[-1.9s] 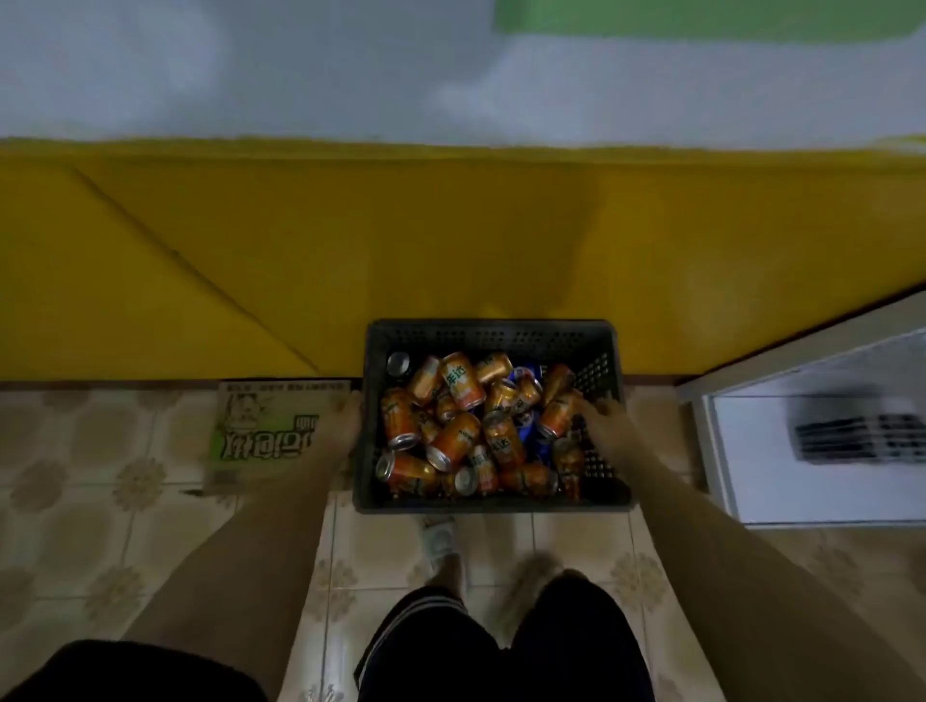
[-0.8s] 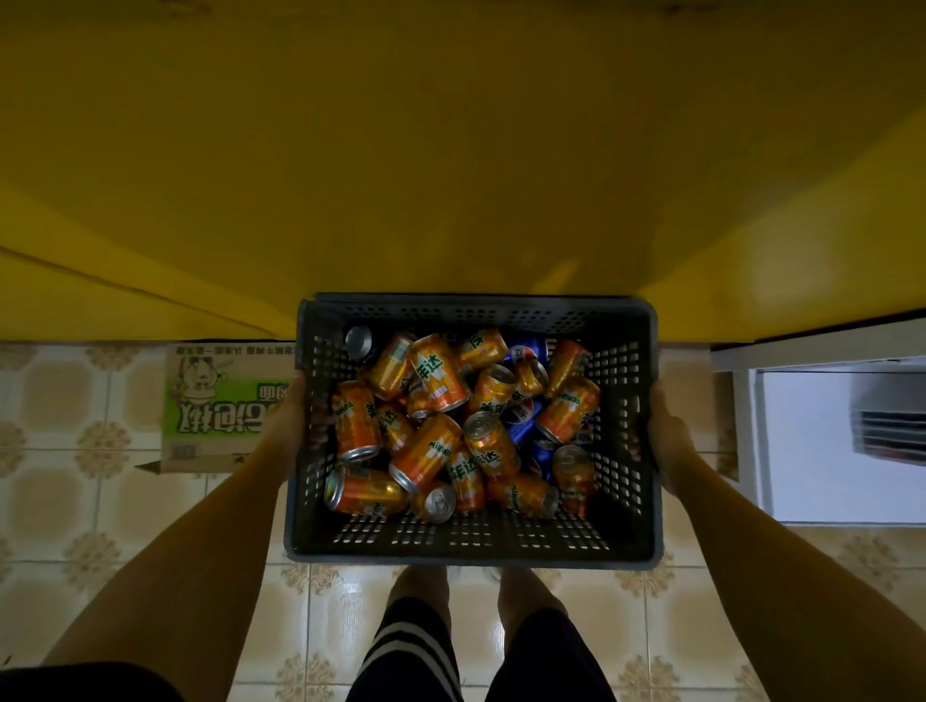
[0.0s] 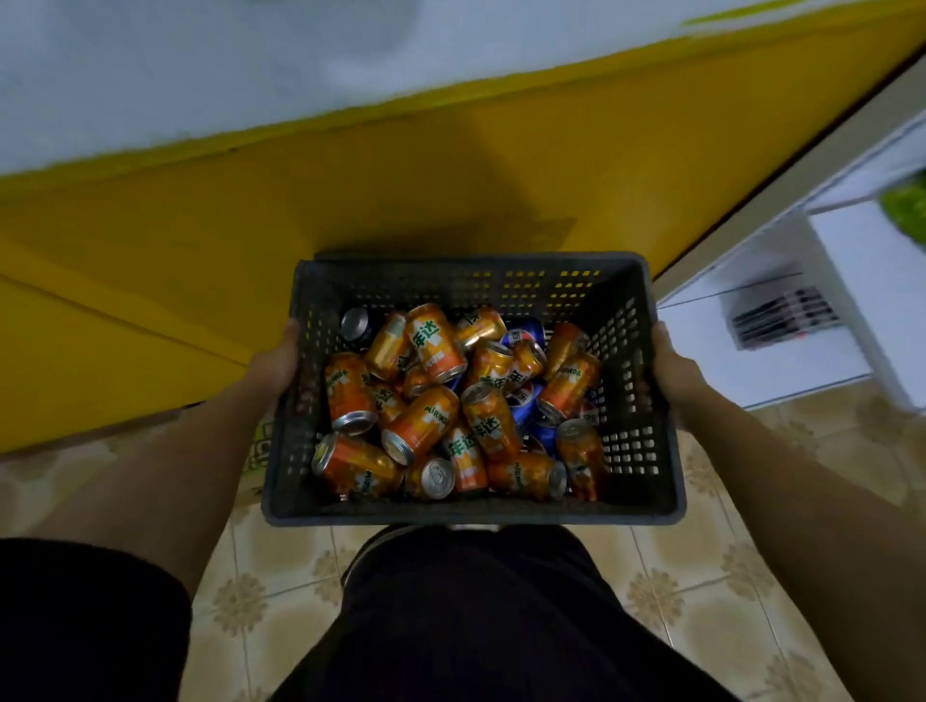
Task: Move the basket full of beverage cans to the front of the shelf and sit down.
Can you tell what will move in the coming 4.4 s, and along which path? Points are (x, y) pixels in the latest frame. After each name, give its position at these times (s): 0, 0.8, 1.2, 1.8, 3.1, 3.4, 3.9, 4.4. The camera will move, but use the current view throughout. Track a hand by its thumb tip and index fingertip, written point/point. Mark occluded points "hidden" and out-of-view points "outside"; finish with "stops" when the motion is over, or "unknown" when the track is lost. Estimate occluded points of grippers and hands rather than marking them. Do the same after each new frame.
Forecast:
dark gray plastic basket: (473, 391) (635, 580) outside outside outside outside outside hidden
left hand: (290, 310)/(300, 367) (526, 363)/(513, 398) (823, 573)/(725, 550) outside outside outside unknown
right hand: (653, 321)/(636, 362) outside outside outside unknown

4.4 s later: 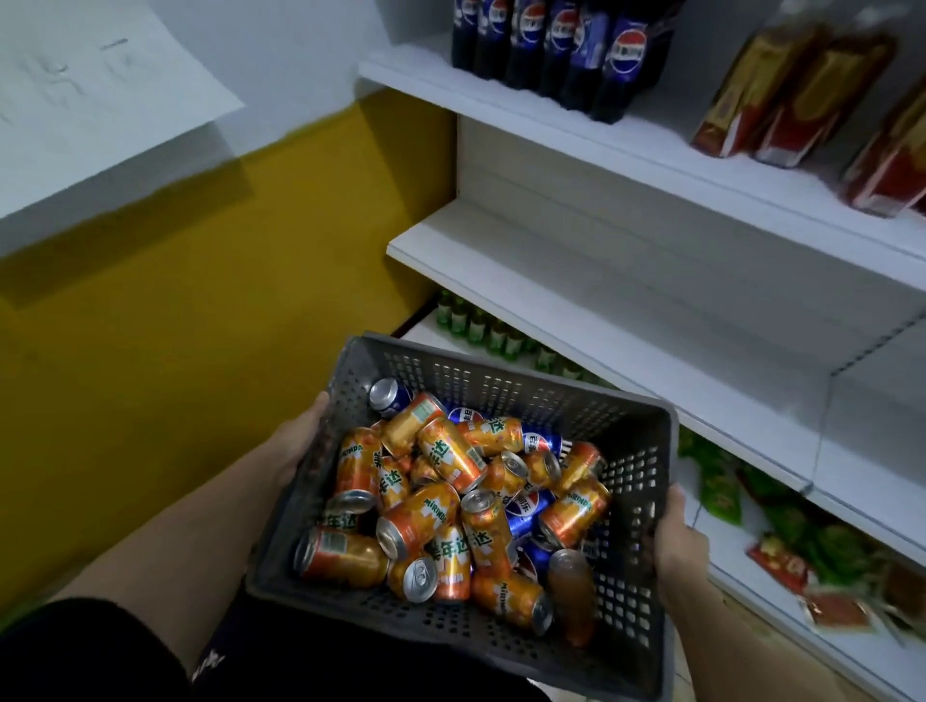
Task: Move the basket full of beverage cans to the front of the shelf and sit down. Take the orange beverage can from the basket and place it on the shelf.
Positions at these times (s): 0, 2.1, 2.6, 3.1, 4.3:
dark gray plastic basket: (475, 510) (468, 451) (473, 453) (458, 448) (469, 443)
orange soda can: (417, 520) (417, 520) (417, 520) (417, 520) (442, 439)
right hand: (678, 481)/(648, 529) (542, 462)/(532, 481) (544, 465)/(540, 483) (507, 461)/(524, 463) (440, 429)/(450, 438)

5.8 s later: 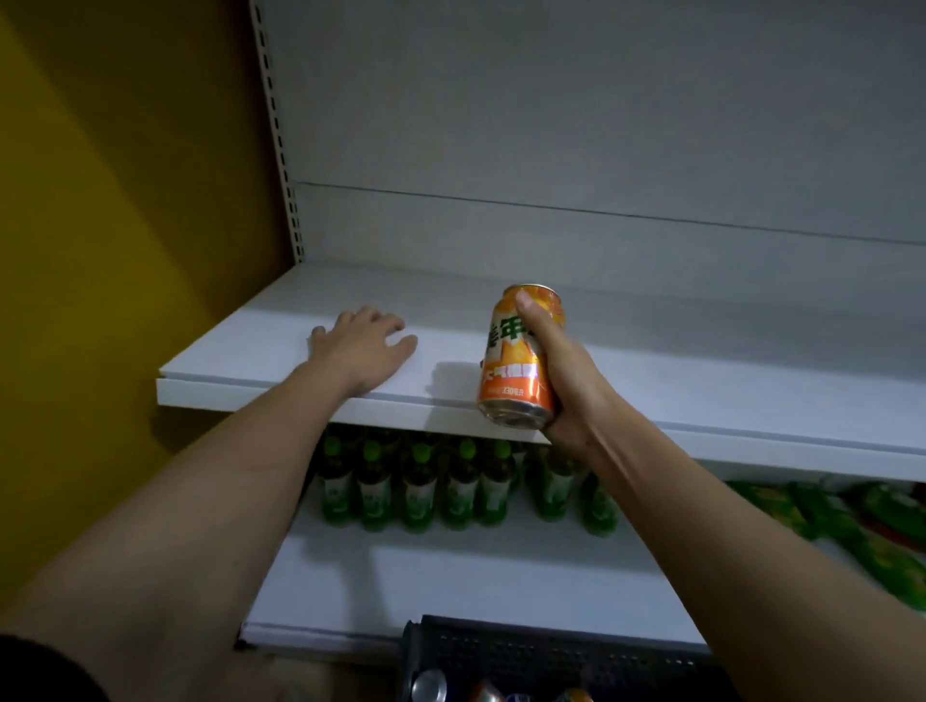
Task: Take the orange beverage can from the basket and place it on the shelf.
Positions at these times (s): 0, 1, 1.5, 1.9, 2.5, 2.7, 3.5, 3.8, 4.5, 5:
orange soda can: (521, 356) (427, 248) (412, 243) (398, 241) stops
left hand: (414, 335)/(403, 322) (419, 333)/(406, 309) (419, 334)/(405, 309) (420, 335)/(402, 309) (416, 344)/(397, 326) (436, 378)/(416, 357) outside outside outside outside/(558, 697)
right hand: (505, 306)/(498, 331) (420, 242)/(434, 233) (405, 257)/(431, 238) (396, 261)/(421, 248) (463, 323)/(476, 336) (502, 366)/(519, 392) outside outside outside outside/(610, 670)

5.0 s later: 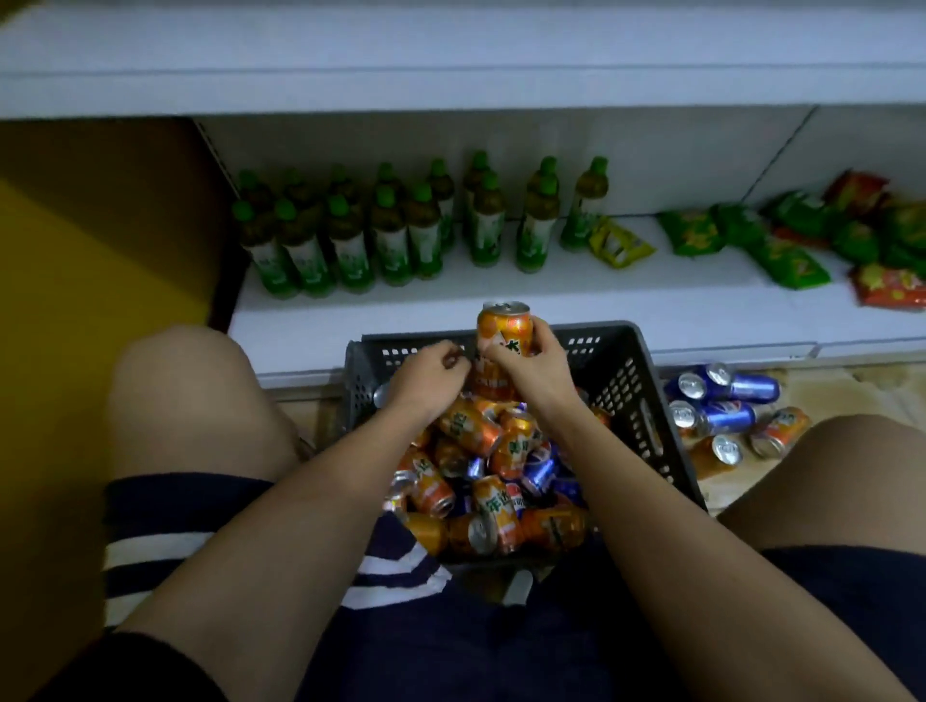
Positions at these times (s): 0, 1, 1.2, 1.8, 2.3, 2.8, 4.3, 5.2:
orange soda can: (502, 349) outside outside outside stops
orange soda can: (469, 534) hidden hidden hidden hidden hidden (463, 535) (491, 453)
left hand: (465, 355)/(466, 356) (280, 14)/(275, 4) (283, 15)/outside (285, 16)/outside (289, 13)/outside (323, 22)/(312, 37) (459, 499)/(459, 495) (454, 418)/(457, 423)
right hand: (481, 345)/(501, 324) outside outside outside outside (376, 41)/(404, 76) (459, 548)/(454, 501) (496, 432)/(511, 417)

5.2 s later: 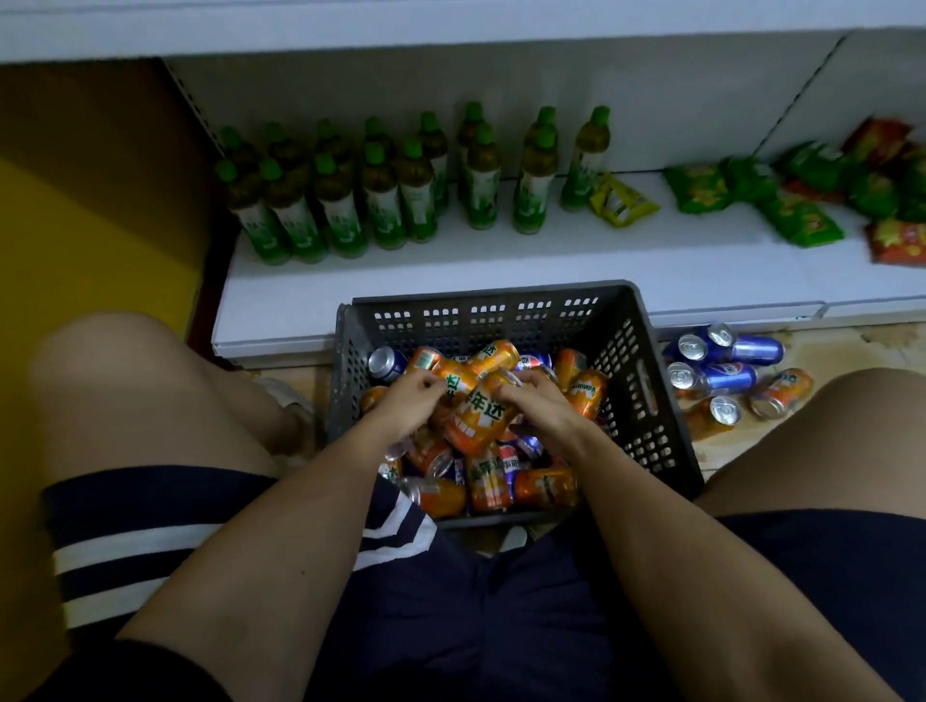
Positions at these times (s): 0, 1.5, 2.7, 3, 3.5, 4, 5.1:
orange soda can: (482, 412) outside outside stops
left hand: (445, 378)/(448, 384) outside outside outside (375, 146)/(376, 154) (433, 372)/(439, 382) (442, 395)/(439, 395)
right hand: (486, 391)/(504, 377) outside outside outside (432, 189)/(447, 197) (452, 379)/(469, 367) (446, 392)/(478, 366)

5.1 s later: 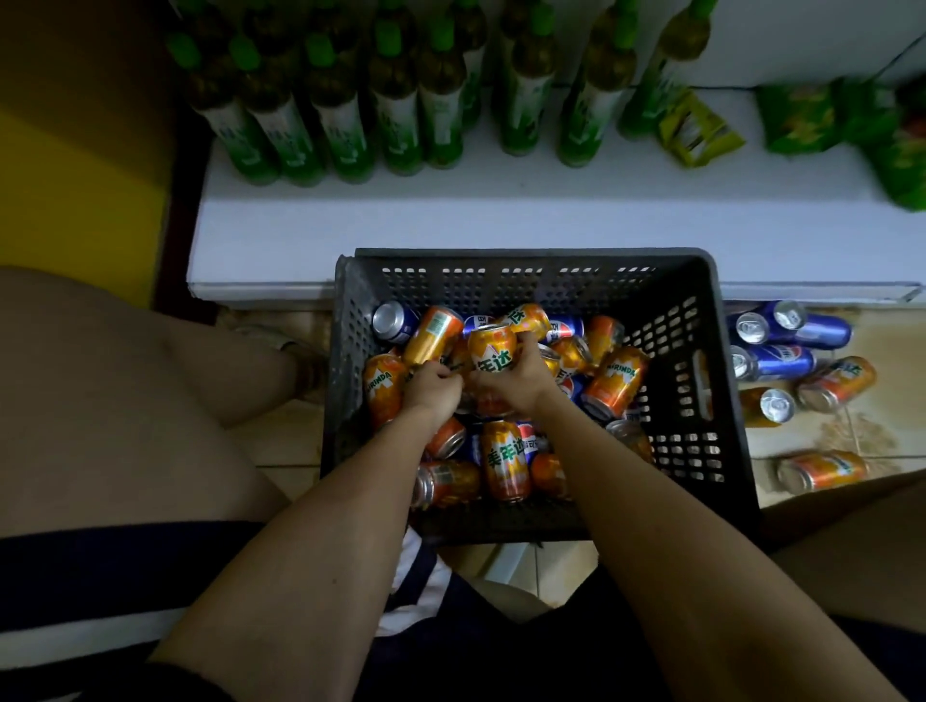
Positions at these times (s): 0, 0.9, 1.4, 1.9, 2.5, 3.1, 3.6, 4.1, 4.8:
orange soda can: (493, 365) outside outside outside outside outside outside outside hidden
left hand: (459, 375)/(455, 371) outside outside outside outside outside outside (487, 348)/(486, 351) (480, 442)/(479, 458)
right hand: (465, 376)/(503, 342) outside outside outside outside outside outside/(584, 6) (513, 383)/(523, 383) (482, 457)/(501, 419)

